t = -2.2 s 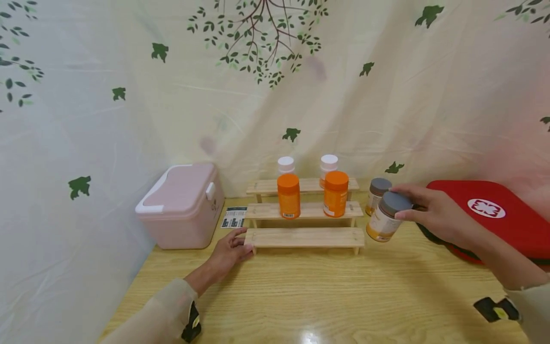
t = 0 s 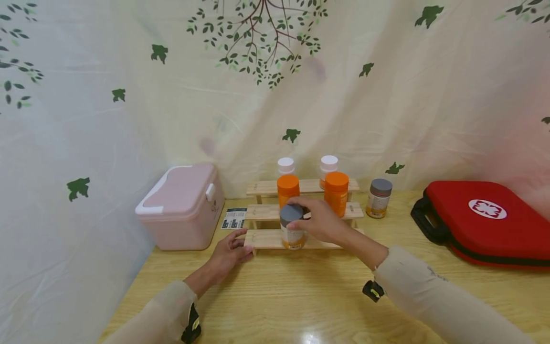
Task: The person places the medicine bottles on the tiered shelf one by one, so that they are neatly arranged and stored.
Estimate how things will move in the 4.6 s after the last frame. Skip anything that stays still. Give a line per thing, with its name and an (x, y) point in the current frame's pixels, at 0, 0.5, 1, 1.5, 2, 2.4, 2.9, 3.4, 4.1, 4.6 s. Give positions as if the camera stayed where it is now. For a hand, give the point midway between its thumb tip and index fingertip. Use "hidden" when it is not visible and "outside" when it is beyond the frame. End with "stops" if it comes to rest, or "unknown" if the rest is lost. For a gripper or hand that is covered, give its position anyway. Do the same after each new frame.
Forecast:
gray-capped medicine bottle: (379, 198) (379, 198) (379, 198) (379, 198) (379, 198) (379, 198) (378, 197) (379, 199) (389, 205) (385, 214)
right hand: (287, 216) (294, 214) (346, 221) (391, 200) (394, 182) (381, 184) (379, 184) (380, 186) (391, 192) (388, 200)

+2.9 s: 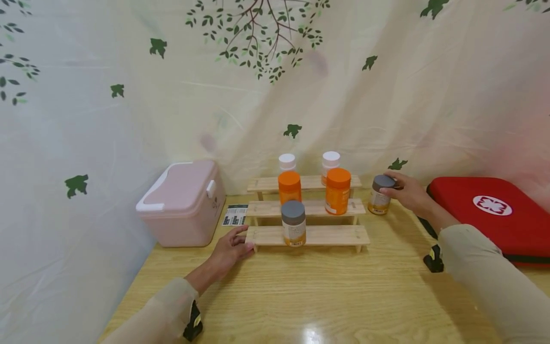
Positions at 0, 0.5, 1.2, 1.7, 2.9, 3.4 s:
gray-capped medicine bottle: (381, 194) (382, 196) (392, 203) (388, 212) (343, 221) (342, 221)
right hand: (382, 180) (383, 182) (394, 189) (391, 197) (343, 208) (342, 207)

